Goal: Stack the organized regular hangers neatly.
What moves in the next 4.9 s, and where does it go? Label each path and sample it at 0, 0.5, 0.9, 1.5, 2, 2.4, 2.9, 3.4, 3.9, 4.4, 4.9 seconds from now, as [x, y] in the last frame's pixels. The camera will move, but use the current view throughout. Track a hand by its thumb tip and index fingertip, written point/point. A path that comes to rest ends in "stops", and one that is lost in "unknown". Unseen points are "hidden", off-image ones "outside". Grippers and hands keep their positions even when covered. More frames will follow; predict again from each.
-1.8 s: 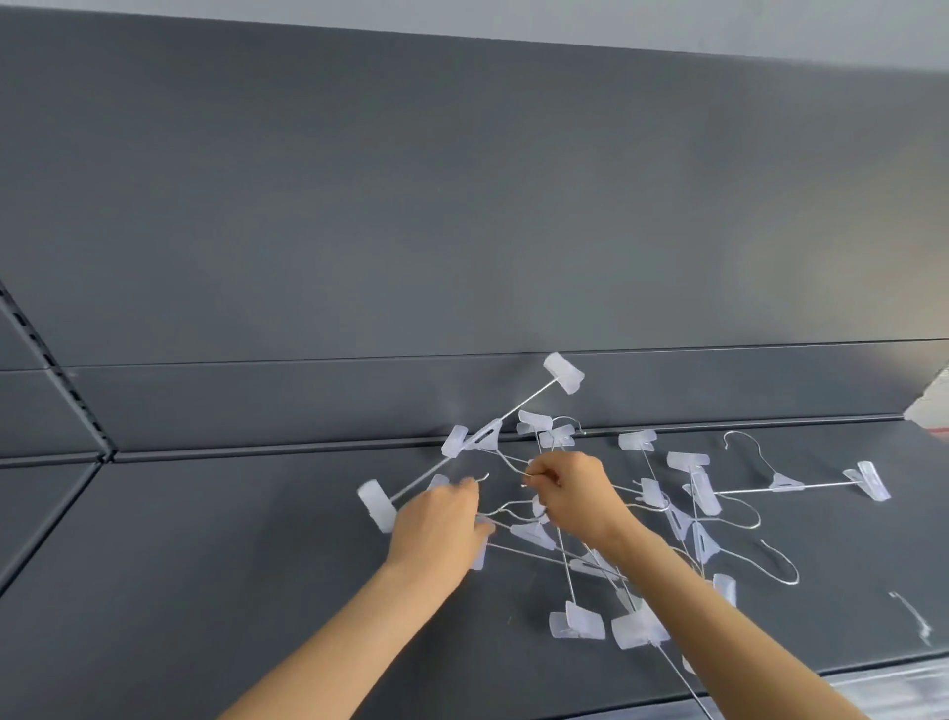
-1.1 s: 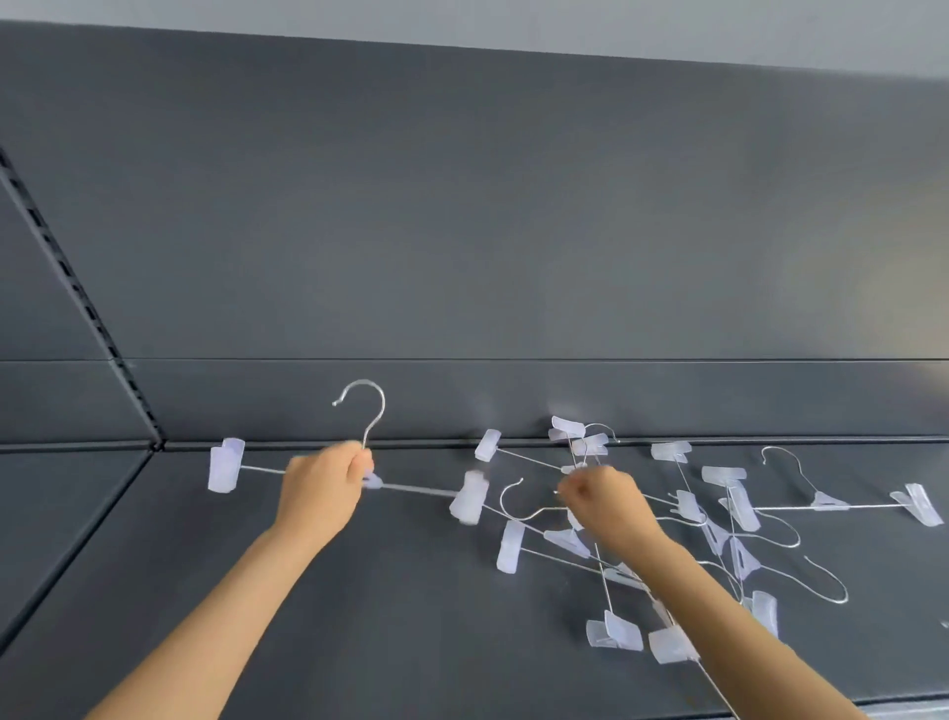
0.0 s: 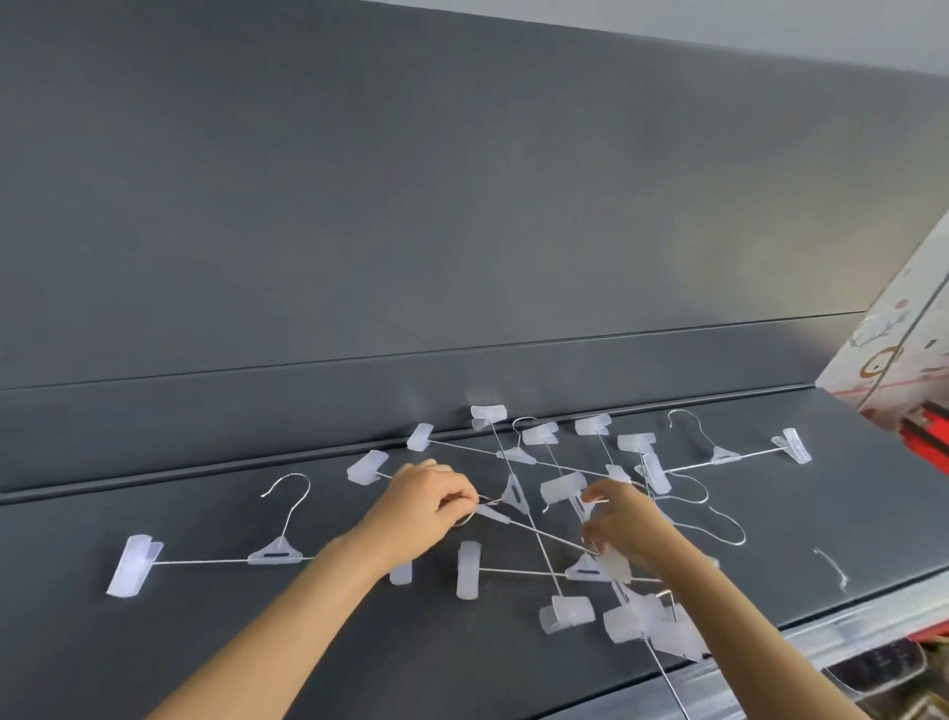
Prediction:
white clip hanger with wire hook: [276, 555] [276, 555] [276, 555] [276, 555] [276, 555] [276, 555] [276, 555] [276, 555] [276, 555] [288, 550] [45, 567]
white clip hanger with wire hook: [491, 514] [412, 529] [388, 550] [375, 544] [315, 573] [217, 581] [249, 577] [253, 612] [253, 612] [261, 603] outside
white clip hanger with wire hook: [515, 494] [515, 494] [515, 494] [473, 512] [390, 552] [341, 549] [361, 537] [200, 591] outside outside outside
left hand: [474, 493]/[475, 504] [389, 514]/[411, 525] [377, 534]/[396, 534] [360, 516]/[382, 525] [294, 542]/[317, 551] [208, 567]/[234, 569] [219, 544]/[249, 552] [224, 542]/[245, 533] [236, 505]/[248, 508] [23, 564]/[66, 555] outside
right hand: [587, 529]/[577, 500] [569, 487]/[567, 475] [489, 499]/[448, 472] [491, 493]/[463, 475] [423, 509]/[403, 489] [436, 519]/[424, 488] [466, 500]/[459, 492] [377, 518]/[382, 515] [239, 517]/[255, 507] [291, 607]/[317, 540] [43, 636]/[84, 554]

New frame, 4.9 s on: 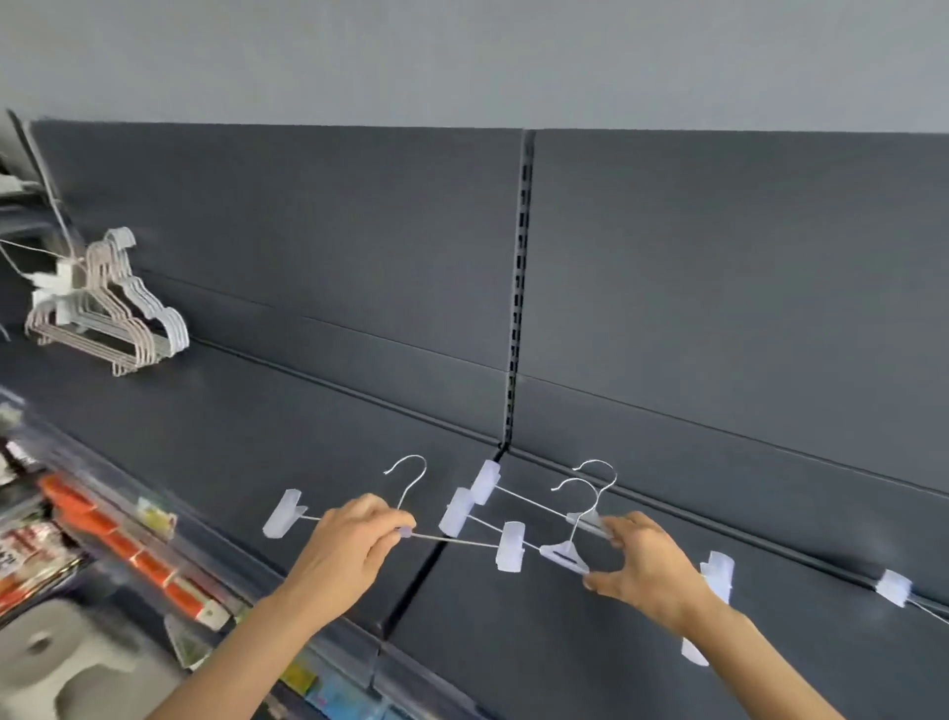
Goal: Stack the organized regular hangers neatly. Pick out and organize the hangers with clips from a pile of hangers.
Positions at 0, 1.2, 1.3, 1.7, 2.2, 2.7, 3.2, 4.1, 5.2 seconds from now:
white clip hanger with wire hook: [590, 524] [276, 389] [271, 387] [253, 386] [251, 385] [251, 385] [251, 385] [251, 385] hidden
white clip hanger with wire hook: [565, 557] [247, 403] [243, 400] [223, 397] [222, 397] [222, 397] [222, 397] [222, 397] hidden
white clip hanger with wire hook: [394, 528] [134, 401] [141, 395] [154, 391] [179, 405] [177, 408] [176, 404] [159, 402] hidden
left hand: [397, 527]/[415, 522] [151, 413]/[159, 407] [158, 407]/[166, 402] [176, 403]/[183, 403] [208, 414]/[226, 416] [207, 419]/[217, 425] [204, 428]/[222, 411] [292, 462]/[319, 454] outside
right hand: [578, 572]/[594, 525] [259, 412]/[292, 389] [254, 408]/[283, 390] [233, 401]/[265, 386] [230, 444]/[232, 440] [207, 439]/[250, 447] [205, 423]/[240, 449] [313, 516]/[354, 497] outside

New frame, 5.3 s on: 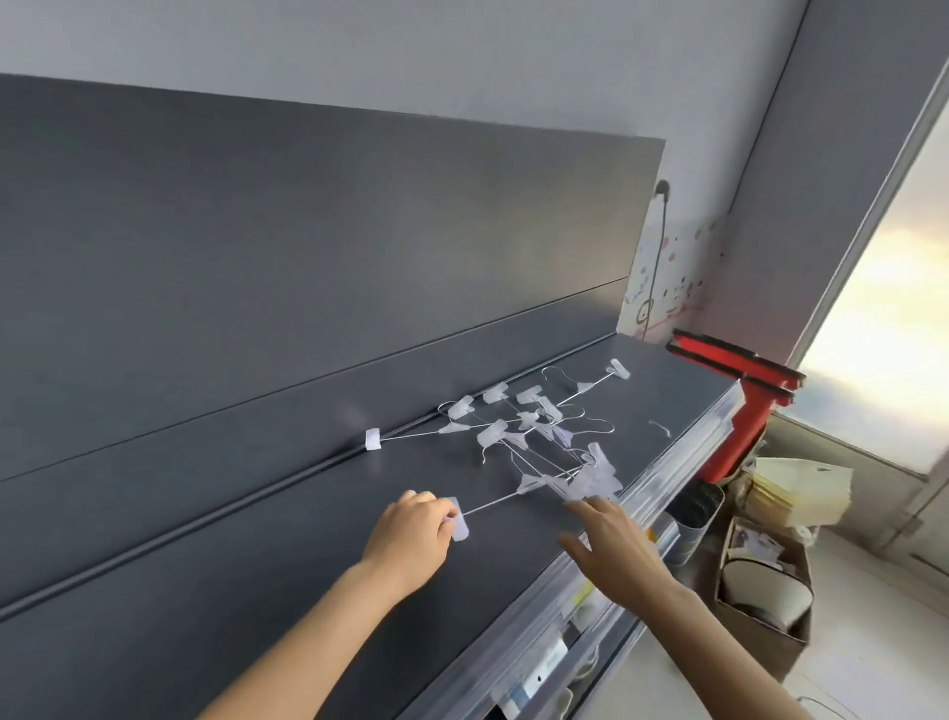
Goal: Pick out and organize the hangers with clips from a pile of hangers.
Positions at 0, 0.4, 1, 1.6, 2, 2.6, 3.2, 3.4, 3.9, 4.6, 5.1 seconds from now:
white clip hanger with wire hook: [454, 428] [454, 428] [454, 446] [379, 447] [302, 502] [245, 529] [256, 506] [318, 451] [348, 509] [305, 580] [314, 574]
white clip hanger with wire hook: hidden [518, 436] [514, 434] [507, 418] [437, 452] [355, 536] [322, 528] [322, 528] [322, 528] [322, 528] [338, 536]
white clip hanger with wire hook: [531, 484] [531, 484] [531, 484] [531, 484] [531, 484] [531, 484] [531, 484] [531, 484] [531, 484] [531, 484] [520, 501]
left hand: [445, 505]/[455, 504] [474, 454]/[474, 441] [439, 447]/[442, 463] [361, 456]/[368, 468] [274, 522]/[289, 535] [228, 539]/[238, 558] [241, 522]/[242, 550] [309, 472]/[322, 484] [235, 531]/[236, 526] [256, 595]/[234, 574] [353, 557]/[334, 561]
right hand: [556, 522]/[560, 491] [582, 457]/[578, 445] [520, 450]/[534, 451] [514, 431]/[517, 440] [447, 458]/[448, 469] [357, 545]/[377, 548] [310, 488]/[302, 495] [323, 425]/[310, 440] [384, 572]/[366, 543] [411, 526]/[408, 533] [508, 497]/[502, 496]

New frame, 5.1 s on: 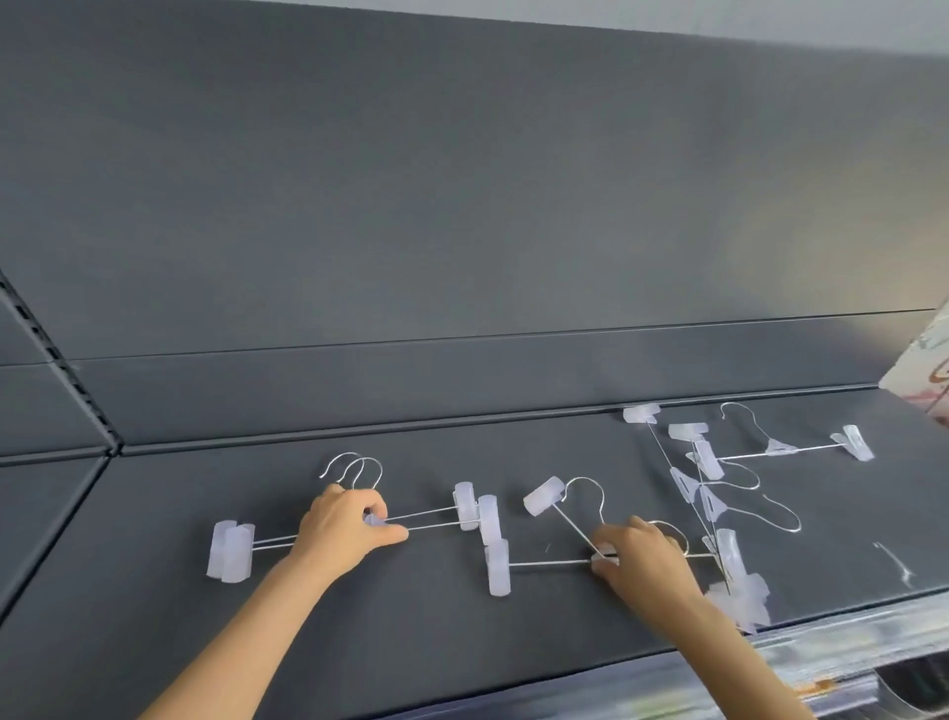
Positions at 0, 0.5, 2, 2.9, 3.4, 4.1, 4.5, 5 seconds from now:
white clip hanger with wire hook: [368, 527] [215, 537] [259, 538] [259, 538] [259, 538] [259, 538] [254, 541] [74, 533]
white clip hanger with wire hook: [350, 520] [184, 546] [232, 528] [232, 528] [232, 528] [232, 528] [226, 533] [47, 523]
white clip hanger with wire hook: [611, 560] [509, 510] [461, 544] [470, 511] [424, 495] [175, 564] outside outside
white clip hanger with wire hook: [644, 594] [538, 544] [507, 549] [494, 528] [456, 507] [205, 560] [31, 651] outside
white clip hanger with wire hook: [684, 484] [632, 471] [624, 481] [622, 476] [666, 477] [674, 487] hidden hidden
white clip hanger with wire hook: [712, 505] [642, 494] [632, 500] [640, 494] [671, 486] [665, 511] hidden hidden
left hand: [406, 529]/[388, 524] [266, 527]/[242, 540] [459, 527]/[493, 511] [445, 511]/[489, 511] [397, 493]/[421, 506] [153, 573]/[201, 556] outside/[42, 632] outside
right hand: [596, 548]/[591, 542] [494, 504]/[511, 519] [599, 540]/[564, 510] [612, 505]/[597, 506] [647, 476]/[645, 492] [387, 472]/[375, 455] [284, 531]/[281, 525] [123, 537]/[117, 533]

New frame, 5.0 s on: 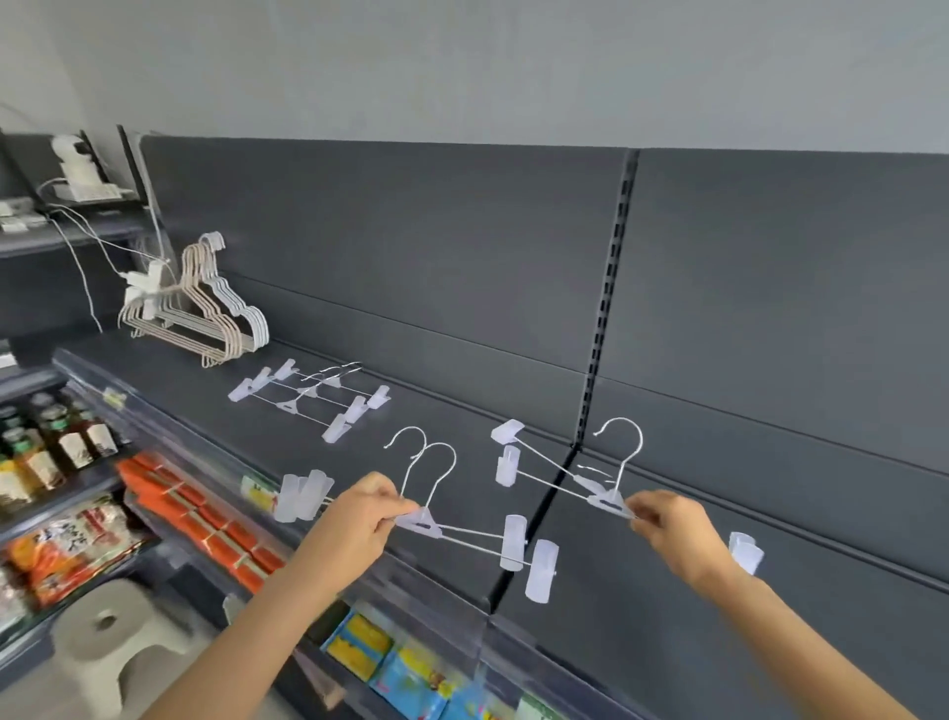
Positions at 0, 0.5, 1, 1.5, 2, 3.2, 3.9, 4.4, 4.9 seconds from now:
white clip hanger with wire hook: [611, 502] [469, 451] [454, 435] [441, 434] stops
white clip hanger with wire hook: [592, 485] [472, 443] [460, 439] [484, 452] stops
white clip hanger with wire hook: [397, 514] [264, 477] [270, 430] [259, 416] [265, 423] [279, 423] [274, 417] stops
white clip hanger with wire hook: [421, 523] [276, 478] [279, 429] [260, 416] [262, 419] [282, 419] [273, 415] [246, 426] [243, 431]
left hand: [388, 513]/[420, 505] [249, 469]/[281, 456] [256, 421]/[283, 415] [245, 408]/[267, 402] [258, 411]/[262, 414] [265, 402]/[270, 405] [258, 423]/[259, 413] [226, 438]/[226, 430] [293, 407]/[302, 412]
right hand: [633, 523]/[627, 517] [489, 466]/[482, 466] [467, 445]/[465, 447] [315, 412]/[304, 421] [296, 420]/[312, 420] [328, 439]/[323, 441] [322, 435]/[318, 436] [281, 469]/[271, 460] [393, 445]/[402, 434]

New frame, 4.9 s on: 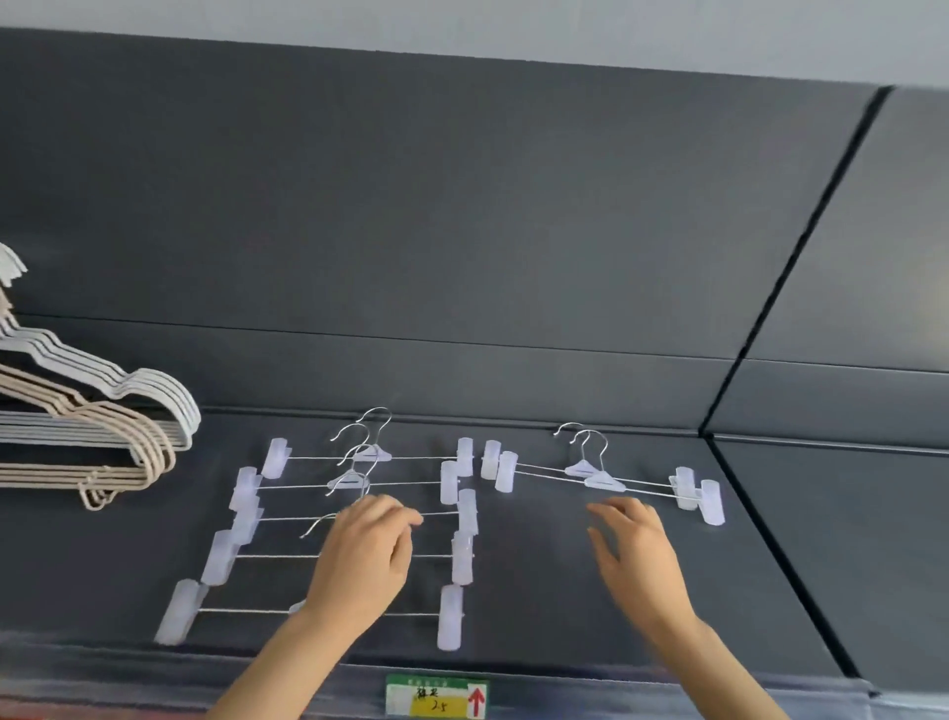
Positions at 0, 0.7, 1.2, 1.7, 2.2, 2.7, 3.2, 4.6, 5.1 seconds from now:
white clip hanger with wire hook: [603, 481] [639, 484] [630, 504] [633, 505] [632, 505] [632, 505] hidden hidden hidden
left hand: [403, 533]/[418, 534] [610, 478]/[592, 480] [575, 558]/[595, 540] [599, 557]/[608, 534] [712, 510]/[708, 485] outside outside outside outside
right hand: [593, 529]/[585, 507] [735, 491]/[734, 480] [731, 518]/[735, 507] [728, 513]/[733, 485] [845, 554]/[853, 527] outside outside outside outside

